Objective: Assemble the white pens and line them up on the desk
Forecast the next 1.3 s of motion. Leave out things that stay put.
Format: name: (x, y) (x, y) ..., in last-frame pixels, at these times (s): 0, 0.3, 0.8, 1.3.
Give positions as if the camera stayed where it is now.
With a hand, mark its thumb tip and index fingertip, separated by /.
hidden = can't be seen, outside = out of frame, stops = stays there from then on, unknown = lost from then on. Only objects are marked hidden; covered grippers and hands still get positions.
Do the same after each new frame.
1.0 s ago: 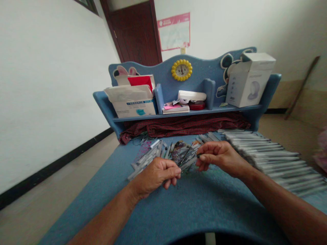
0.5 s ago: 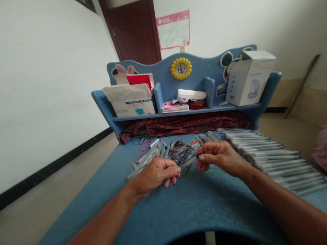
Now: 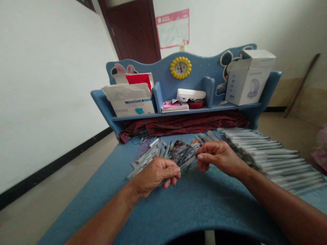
right hand: (197, 158)/(197, 159) (197, 158)/(198, 160) (197, 157)/(200, 161) (196, 158)/(204, 164)

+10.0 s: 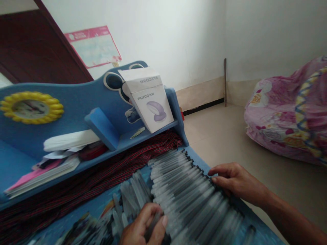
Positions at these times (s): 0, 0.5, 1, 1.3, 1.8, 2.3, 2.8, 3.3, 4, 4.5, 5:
translucent white pen barrel: hidden hidden hidden (157, 221) (159, 220) (159, 224) (161, 222) (147, 226) hidden hidden hidden
right hand: (211, 180)/(207, 182) (212, 180)/(211, 184) (213, 178)/(211, 180) (213, 178)/(212, 180) (216, 179)/(214, 181) (217, 184)/(215, 186) (218, 183)/(218, 189) (232, 191)/(231, 195) (242, 219)/(239, 212) unknown

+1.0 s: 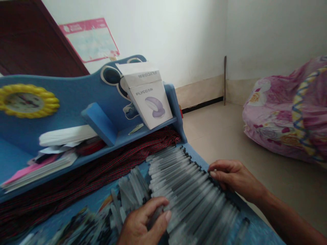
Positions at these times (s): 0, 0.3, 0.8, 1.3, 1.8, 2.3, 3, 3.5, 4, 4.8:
translucent white pen barrel: hidden (154, 215) (157, 214) (156, 218) (159, 215) (145, 219) hidden hidden hidden hidden
right hand: (210, 174)/(208, 176) (210, 174)/(209, 176) (213, 175)/(210, 177) (214, 180)/(211, 182) (215, 179)/(214, 185) (228, 186)/(227, 190) (237, 212)/(234, 205) unknown

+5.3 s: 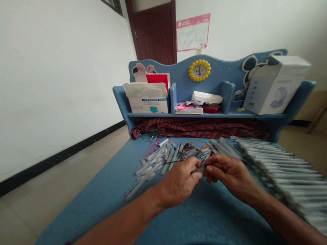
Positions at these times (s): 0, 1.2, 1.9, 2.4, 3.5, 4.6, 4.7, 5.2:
translucent white pen barrel: (200, 170) (203, 176) (201, 174) (202, 172) (201, 170) (200, 169) (200, 169) (203, 173)
left hand: (199, 175)/(203, 175) (197, 187)/(200, 182) (197, 177)/(194, 183) (196, 177)/(195, 182) (195, 176)/(195, 181) (195, 174)/(193, 177) (195, 174)/(194, 177) (199, 177)/(198, 183)
right hand: (206, 169)/(203, 169) (203, 180)/(208, 188) (205, 172)/(207, 179) (204, 166)/(211, 178) (205, 164)/(209, 175) (212, 159)/(209, 162) (210, 162)/(207, 162) (209, 170)/(213, 181)

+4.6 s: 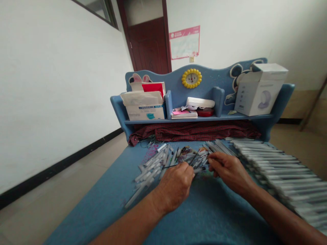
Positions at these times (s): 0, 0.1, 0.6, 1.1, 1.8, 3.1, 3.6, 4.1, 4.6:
translucent white pen barrel: (197, 171) (198, 171) (200, 174) (199, 178) (199, 178) (196, 175) (196, 178) stops
left hand: (193, 176)/(191, 180) (193, 176)/(192, 180) (197, 179)/(196, 185) (196, 184)/(195, 191) (195, 182)/(193, 190) (194, 180)/(190, 187) (193, 183)/(190, 188) (190, 188)/(192, 189) (191, 185)/(191, 191)
right hand: (208, 161)/(205, 163) (206, 164)/(204, 164) (205, 171)/(210, 182) (204, 176)/(206, 187) (202, 174)/(211, 188) (203, 176)/(210, 187) (202, 178)/(207, 188) (201, 182)/(203, 189) (204, 181)/(203, 188)

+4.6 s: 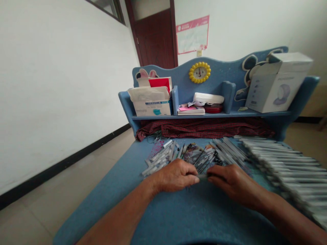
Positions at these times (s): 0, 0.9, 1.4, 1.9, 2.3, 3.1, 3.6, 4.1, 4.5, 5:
translucent white pen barrel: (202, 176) (203, 181) (200, 169) (203, 158) (201, 162) (199, 161) (195, 163) (195, 160) (197, 161) (198, 161)
left hand: (197, 181)/(197, 187) (201, 187)/(196, 188) (172, 146)/(173, 148) (167, 153)/(167, 156) (170, 153)/(169, 156) (174, 146)/(173, 145) (175, 144)/(175, 143) (177, 145)/(175, 146) (180, 148)/(181, 149) (181, 149)/(180, 148)
right hand: (210, 179)/(209, 185) (207, 184)/(210, 192) (214, 173)/(216, 180) (217, 166)/(220, 172) (215, 169)/(218, 176) (213, 170)/(214, 177) (211, 173)/(212, 181) (211, 171)/(213, 179) (212, 170)/(215, 178) (212, 170)/(210, 176)

